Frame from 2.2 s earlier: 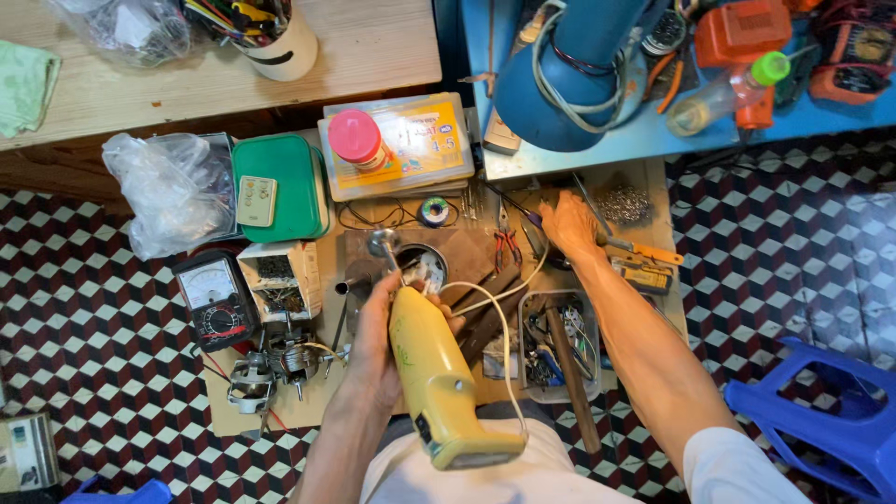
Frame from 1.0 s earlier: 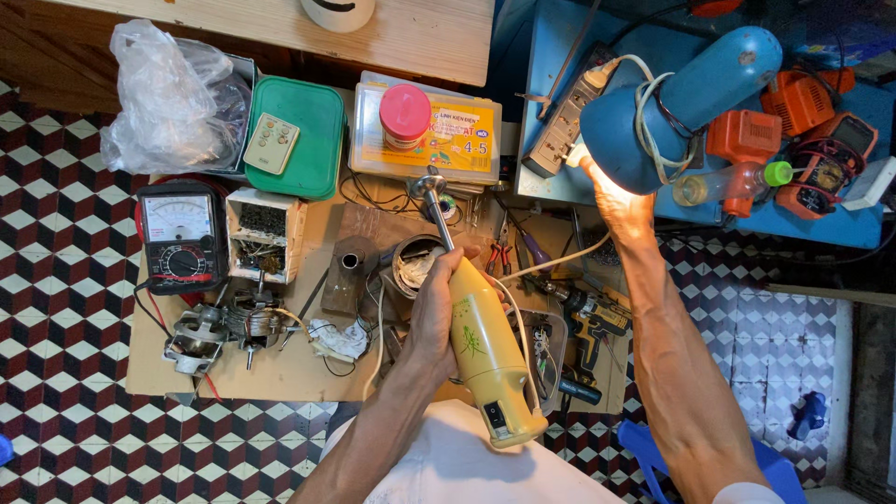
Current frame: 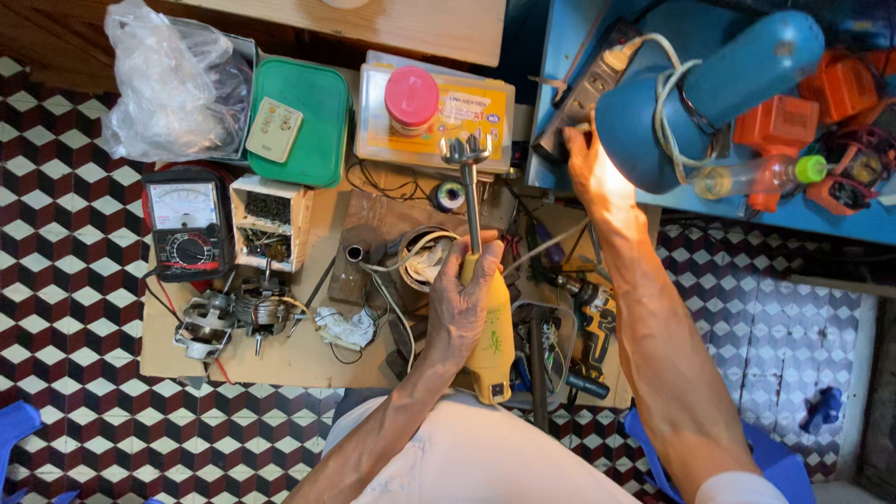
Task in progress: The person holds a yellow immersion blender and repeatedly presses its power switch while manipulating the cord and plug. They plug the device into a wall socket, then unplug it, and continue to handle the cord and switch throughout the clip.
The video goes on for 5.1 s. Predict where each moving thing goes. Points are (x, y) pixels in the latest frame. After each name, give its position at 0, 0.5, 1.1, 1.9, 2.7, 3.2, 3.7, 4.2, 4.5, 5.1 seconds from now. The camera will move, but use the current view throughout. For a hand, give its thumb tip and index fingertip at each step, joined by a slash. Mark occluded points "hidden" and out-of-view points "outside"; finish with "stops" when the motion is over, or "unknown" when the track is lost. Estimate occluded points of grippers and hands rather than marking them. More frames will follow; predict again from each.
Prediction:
yellow immersion blender: (489, 308) (490, 302) (491, 300) (488, 301) (500, 293) (514, 325) (516, 326) (516, 324) (516, 325) (556, 343)
white power plug with cord: (577, 132) (574, 134) (580, 125) (574, 130) (593, 144) stops
left hand: (499, 250)/(496, 238) (520, 252)/(498, 234) (510, 246)/(497, 242) (498, 237)/(493, 240) (447, 214)/(475, 213) (481, 220)/(503, 234) (482, 224)/(499, 242) (482, 224)/(496, 243) (483, 225)/(498, 246) (530, 271)/(551, 279)
right hand: (568, 130)/(583, 117) (571, 131)/(586, 127) (572, 121)/(582, 121) (563, 131)/(583, 126) (578, 374)/(538, 320) (569, 416)/(534, 361) (569, 420)/(541, 355) (569, 413)/(543, 350) (573, 412)/(551, 347) (656, 411)/(594, 356)

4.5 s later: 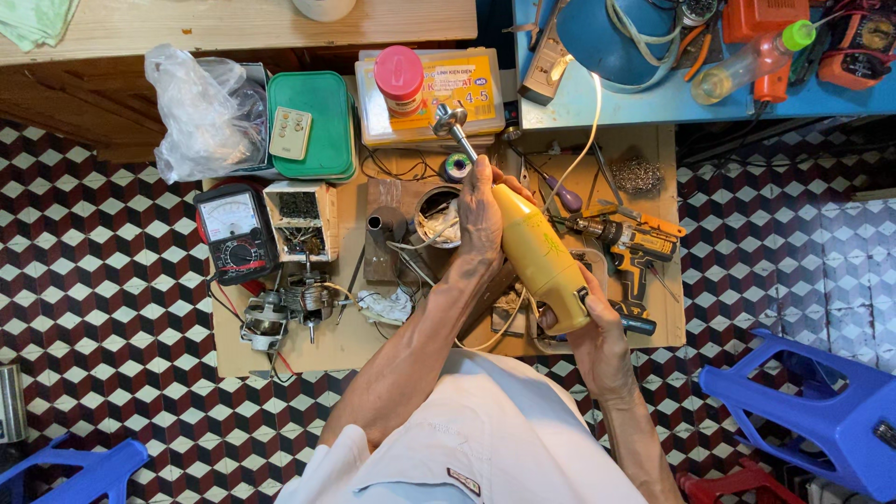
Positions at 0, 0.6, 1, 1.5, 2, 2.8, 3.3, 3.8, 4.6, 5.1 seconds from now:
yellow immersion blender: (528, 241) (572, 255) (586, 257) (602, 275) (594, 277) (584, 285) (583, 284) (585, 283) (574, 287) (570, 288)
left hand: (478, 157)/(497, 177) (527, 185)/(551, 193) (544, 189)/(557, 192) (580, 234)/(587, 232) (569, 233)/(579, 237) (561, 238)/(571, 244) (566, 241)/(572, 243) (566, 230)/(552, 207) (498, 201)/(519, 188) (502, 200)/(524, 184)
right hand: (594, 299)/(568, 260) (686, 297)/(617, 270) (683, 295)/(621, 264) (688, 302)/(629, 274) (682, 307)/(630, 286) (666, 315)/(609, 288) (659, 309)/(601, 288) (662, 318)/(603, 295) (648, 318)/(590, 307) (635, 318)/(582, 310)

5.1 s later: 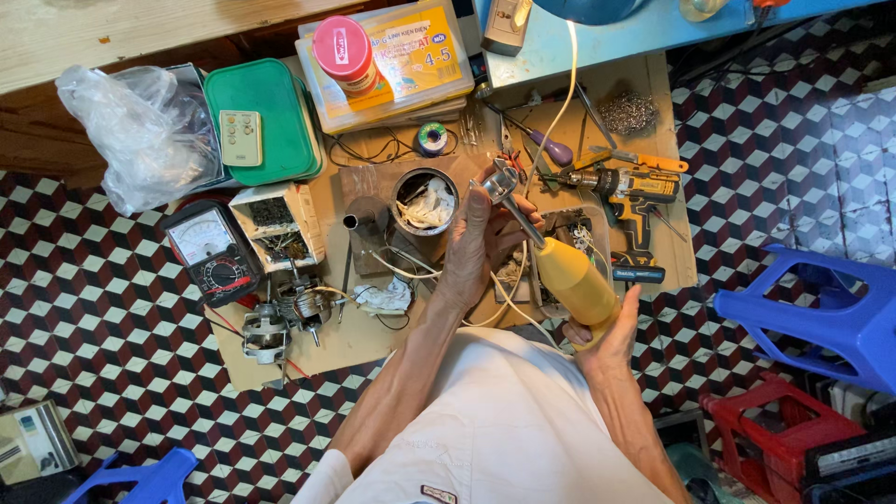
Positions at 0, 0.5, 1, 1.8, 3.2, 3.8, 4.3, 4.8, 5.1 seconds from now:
yellow immersion blender: (566, 270) (566, 270) (566, 268) (515, 230) (532, 241) stops
left hand: (473, 197)/(499, 166) (474, 198)/(500, 170) (488, 201)/(531, 181) (459, 175)/(486, 179) (548, 193)/(530, 202) (538, 192)/(526, 195) stops
right hand: (641, 286)/(583, 283) (643, 286)/(583, 281) (650, 284)/(590, 274) (600, 258)/(556, 254) (571, 253)/(534, 245) (559, 255)/(522, 252) stops

